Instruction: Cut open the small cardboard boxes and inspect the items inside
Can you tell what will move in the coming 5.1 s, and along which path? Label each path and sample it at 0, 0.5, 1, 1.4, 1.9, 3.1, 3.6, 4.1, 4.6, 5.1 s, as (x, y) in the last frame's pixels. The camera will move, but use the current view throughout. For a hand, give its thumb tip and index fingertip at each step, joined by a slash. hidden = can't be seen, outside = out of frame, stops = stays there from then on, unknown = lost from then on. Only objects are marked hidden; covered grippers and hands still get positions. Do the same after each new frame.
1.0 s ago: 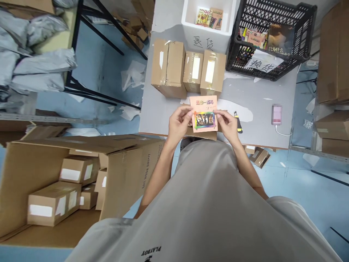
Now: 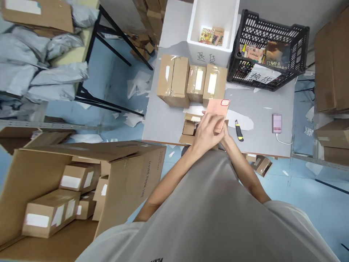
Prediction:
pink crayon pack: (217, 114) (207, 98) (211, 35) stops
small open cardboard box with paper filling: (191, 129) (191, 129) (191, 129) (193, 132) (201, 153) (266, 183) (287, 165) (259, 160) stops
left hand: (222, 129)/(225, 119) (204, 93)/(201, 89) (169, 101)/(172, 105) (181, 120)/(185, 127) (181, 139)/(189, 146) (269, 185)/(263, 177) (290, 182)/(286, 175) (266, 180)/(263, 179) (232, 175)/(227, 173) (208, 151)/(205, 148)
right hand: (208, 117)/(203, 114) (212, 99)/(213, 89) (228, 114)/(227, 115) (218, 126)/(215, 126) (214, 147)/(216, 138) (299, 196)/(287, 195) (324, 183)/(314, 181) (297, 174)/(291, 172) (266, 164)/(260, 159) (230, 142)/(226, 138)

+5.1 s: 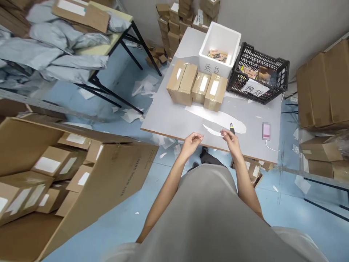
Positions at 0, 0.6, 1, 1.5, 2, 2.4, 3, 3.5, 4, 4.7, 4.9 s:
wide taped cardboard box: (182, 82) (182, 82) (183, 83) (185, 82) (175, 117) (174, 121) (199, 128) (201, 128) (199, 123) (199, 127) (204, 128)
left hand: (203, 138)/(201, 138) (185, 111)/(174, 106) (189, 96)/(166, 84) (189, 99)/(171, 86) (167, 136)/(156, 116) (168, 137)/(152, 128) (182, 117)/(181, 115) (180, 124)/(182, 129) (178, 114)/(178, 115) (179, 119)/(179, 119) (181, 118)/(181, 118)
right hand: (223, 132)/(220, 131) (207, 107)/(205, 110) (202, 109)/(202, 112) (195, 119)/(197, 122) (195, 107)/(197, 110) (189, 111)/(193, 114) (217, 121)/(215, 123) (217, 136)/(216, 137) (219, 123)/(219, 124) (212, 127)/(212, 127) (220, 128)/(220, 128)

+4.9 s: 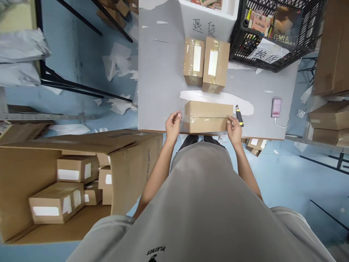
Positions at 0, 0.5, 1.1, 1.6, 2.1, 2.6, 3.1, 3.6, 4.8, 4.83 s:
wide taped cardboard box: (207, 117) (218, 116) (201, 117) (210, 117) (217, 116) (198, 117) (207, 119) (214, 119) (199, 124) (199, 124)
left hand: (180, 113)/(180, 112) (199, 115)/(201, 119) (187, 117)/(184, 116) (185, 112)/(187, 117) (197, 113)/(196, 118) (177, 115)/(176, 113) (179, 115)/(179, 115) (194, 117)/(193, 116) (175, 113)/(183, 120) (176, 113)/(184, 119)
right hand: (227, 120)/(227, 117) (237, 119)/(233, 116) (213, 119)/(215, 117) (227, 117)/(227, 115) (230, 120)/(232, 117) (218, 119)/(217, 121) (230, 119)/(230, 123) (236, 121)/(236, 122) (221, 120)/(217, 125) (220, 119)/(217, 125)

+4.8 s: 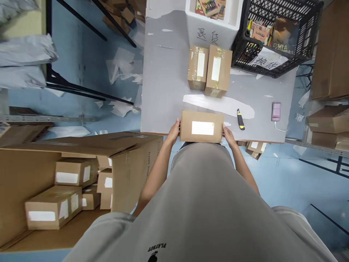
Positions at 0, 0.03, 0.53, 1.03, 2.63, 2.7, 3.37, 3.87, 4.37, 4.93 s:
wide taped cardboard box: (202, 127) (202, 127) (203, 116) (203, 118) (206, 114) (205, 114) (199, 122) stops
smaller taped cardboard box with white label: (198, 68) (198, 68) (198, 68) (198, 68) (198, 68) (198, 68) (198, 68) (194, 67) (185, 63) (174, 59)
taped cardboard box with white label: (218, 71) (218, 71) (218, 71) (218, 71) (218, 71) (218, 71) (218, 71) (215, 70) (194, 58) (197, 60)
left hand: (179, 116)/(186, 123) (179, 116)/(186, 122) (175, 106)/(183, 109) (184, 118)/(182, 116) (181, 106)/(185, 112) (184, 110)/(185, 112) (179, 98)/(174, 95) (191, 79)/(187, 74) unknown
right hand: (223, 123)/(219, 128) (223, 122)/(219, 128) (233, 114)/(223, 116) (225, 120)/(224, 121) (232, 113)/(227, 116) (229, 115)/(226, 117) (226, 105)/(228, 105) (218, 86)/(221, 85) (199, 74)/(202, 74) (237, 121)/(241, 118)

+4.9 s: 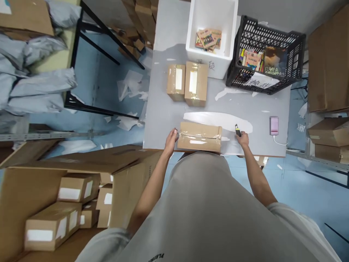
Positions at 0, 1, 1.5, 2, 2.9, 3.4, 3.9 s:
wide taped cardboard box: (200, 137) (207, 136) stops
black and yellow utility knife: (238, 132) (213, 134) (193, 139) (192, 139) (191, 140) (224, 142) (237, 139)
left hand: (176, 130)/(176, 127) (193, 136)/(187, 128) (196, 144)/(193, 126) (197, 143)/(195, 126) (197, 144)/(195, 126) (196, 143)/(194, 126) (198, 140)/(192, 127)
right hand: (236, 135)/(240, 132) (212, 134)/(216, 134) (196, 139)/(200, 138) (196, 139)/(200, 137) (197, 140)/(198, 137) (225, 140)/(227, 138) (236, 139)/(236, 138)

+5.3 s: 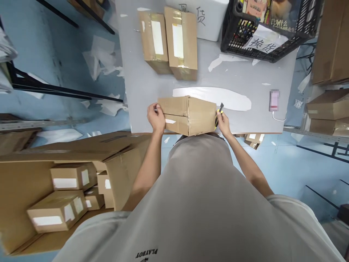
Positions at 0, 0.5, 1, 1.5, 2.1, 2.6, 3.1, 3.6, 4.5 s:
wide taped cardboard box: (187, 116) (202, 110) (203, 109) (203, 109) (205, 109) (205, 110) (208, 113) (206, 111) (202, 109)
black and yellow utility knife: (219, 114) (226, 101) (233, 105) (188, 119) (184, 117) (187, 122) (192, 127) (233, 118) (226, 119)
right hand: (219, 109)/(215, 116) (222, 100)/(221, 105) (225, 107)/(225, 101) (188, 123)/(187, 111) (185, 123)/(188, 112) (188, 132)/(190, 119) (195, 137)/(196, 129) (230, 118)/(230, 120) (226, 121)/(222, 119)

